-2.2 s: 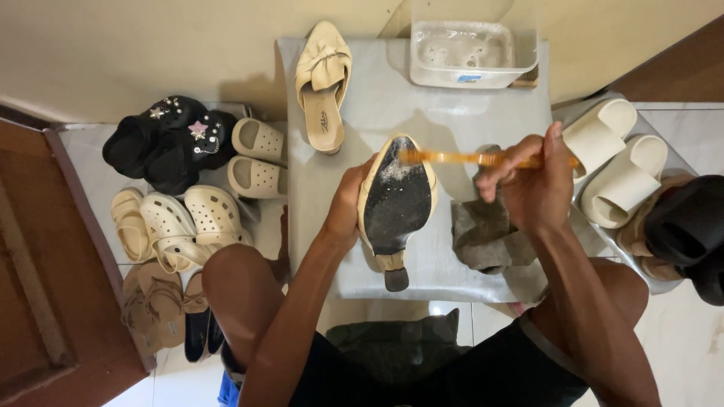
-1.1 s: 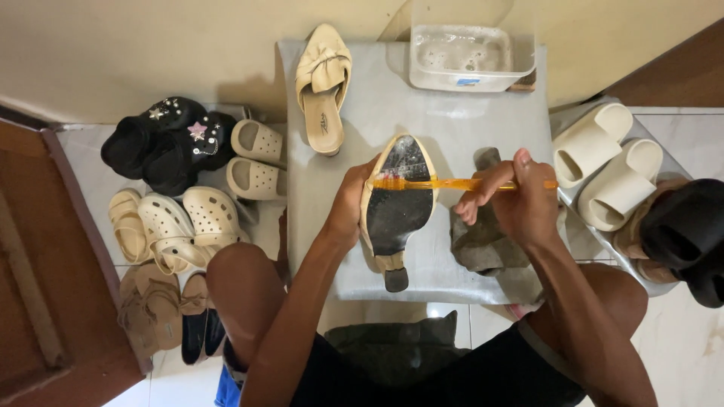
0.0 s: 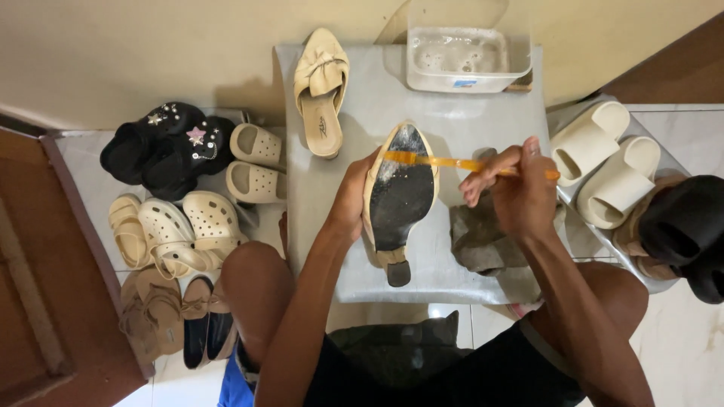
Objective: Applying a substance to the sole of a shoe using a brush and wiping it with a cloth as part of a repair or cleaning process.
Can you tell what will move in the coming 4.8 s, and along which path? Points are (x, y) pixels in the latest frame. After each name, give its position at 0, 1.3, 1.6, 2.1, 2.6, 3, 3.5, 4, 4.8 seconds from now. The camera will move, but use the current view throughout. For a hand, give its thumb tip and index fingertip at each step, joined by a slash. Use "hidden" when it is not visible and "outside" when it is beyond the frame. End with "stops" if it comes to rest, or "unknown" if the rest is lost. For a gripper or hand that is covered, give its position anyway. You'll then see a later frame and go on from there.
orange toothbrush: (471, 165) (462, 166) (468, 158) (483, 154) (531, 62) (519, 68) (518, 78) (513, 78) (538, 78)
left hand: (384, 147)/(404, 157) (380, 152)/(399, 158) (379, 150)/(398, 157) (376, 150)/(394, 156) (376, 154)/(390, 170) (374, 154)/(388, 174) (374, 155)/(388, 174) (375, 154)/(386, 172) (377, 153)/(381, 172)
right hand: (537, 140)/(486, 179) (521, 135)/(473, 176) (531, 129)/(481, 172) (550, 120)/(497, 168) (575, 58)/(534, 62) (546, 45)/(504, 62) (537, 65)/(512, 82) (551, 66)/(510, 89) (587, 70)/(552, 78)

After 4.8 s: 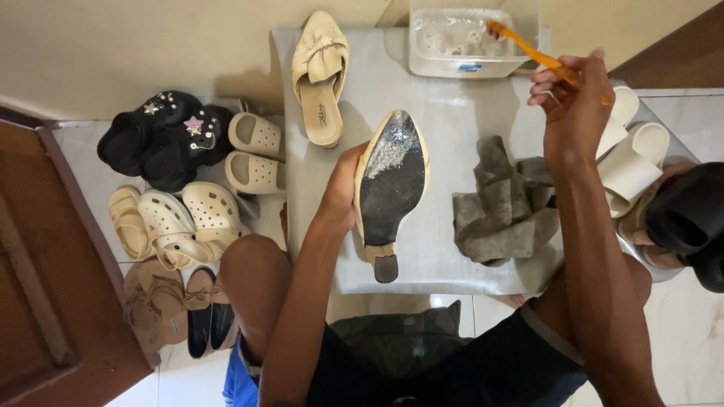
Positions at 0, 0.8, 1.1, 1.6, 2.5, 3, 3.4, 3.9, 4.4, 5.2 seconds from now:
orange toothbrush: (547, 61) (485, 157) (485, 146) (474, 149) (461, 158) (465, 149) (477, 130) (467, 146) (468, 159) (449, 176)
left hand: (378, 143)/(383, 163) (380, 148)/(393, 152) (381, 150)/(393, 154) (383, 149)/(393, 153) (383, 149)/(396, 153) (380, 152)/(395, 155) (377, 152)/(391, 155) (380, 149)/(396, 151) (387, 141)/(406, 144) (379, 140)/(402, 142)
right hand: (599, 52)/(562, 62) (537, 113)/(508, 148) (548, 104)/(510, 138) (532, 107)/(494, 140) (500, 115)/(476, 149) (509, 111)/(483, 143) (533, 106)/(498, 127) (517, 110)/(483, 141) (524, 117)/(494, 147) (491, 136)/(467, 169)

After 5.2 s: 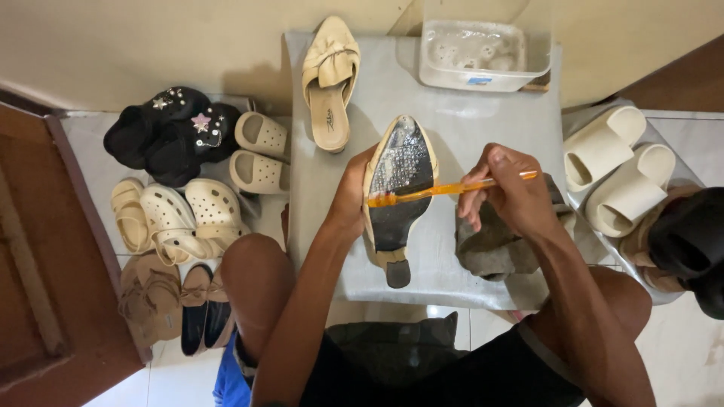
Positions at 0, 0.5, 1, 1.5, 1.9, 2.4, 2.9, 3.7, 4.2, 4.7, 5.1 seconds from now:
orange toothbrush: (452, 188) (453, 192) (458, 182) (464, 172) (457, 189) (464, 181) (469, 173) (476, 163) (481, 155) (488, 150) (487, 170)
right hand: (497, 150)/(471, 181) (492, 155)/(467, 184) (500, 145)/(474, 177) (516, 137)/(483, 164) (495, 151)/(472, 180) (507, 141)/(480, 172) (515, 135)/(487, 166) (528, 130)/(497, 156) (539, 125)/(502, 151) (550, 123)/(509, 146) (548, 122)/(506, 161)

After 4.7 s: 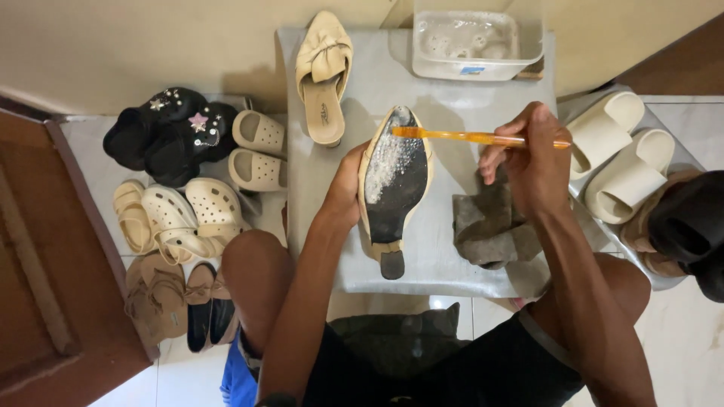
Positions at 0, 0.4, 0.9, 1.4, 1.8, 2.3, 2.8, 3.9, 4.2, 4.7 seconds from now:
orange toothbrush: (481, 138) (480, 158) (481, 153) (480, 157) (483, 131) (494, 133) (501, 132) (510, 137) stops
left hand: (381, 141)/(397, 146) (380, 142)/(397, 146) (379, 139)/(398, 146) (382, 141)/(400, 144) (382, 142)/(400, 145) (383, 143)/(401, 143) (388, 140)/(415, 146) (392, 140)/(420, 145) (390, 141)/(416, 146) (383, 137)/(408, 140)
right hand: (541, 109)/(502, 134) (539, 107)/(499, 149) (546, 107)/(501, 145) (540, 109)/(500, 147) (559, 105)/(509, 131) (575, 98)/(520, 130) (580, 93)/(533, 130) (594, 93)/(539, 135) (585, 95)/(538, 139) (584, 95)/(532, 139)

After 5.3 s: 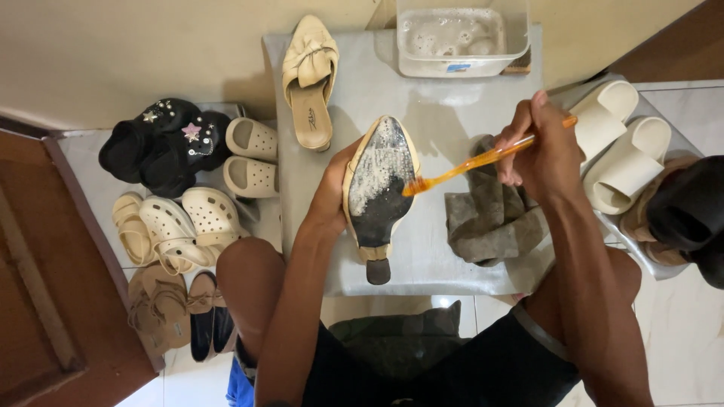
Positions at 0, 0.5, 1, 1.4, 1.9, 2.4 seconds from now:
orange toothbrush: (490, 157) (481, 151) (478, 156) (480, 146) (474, 157) (451, 168)
right hand: (551, 93)/(508, 142) (542, 93)/(496, 143) (530, 100)/(493, 147) (547, 95)/(495, 137) (527, 100)/(490, 146) (493, 116)/(465, 155)

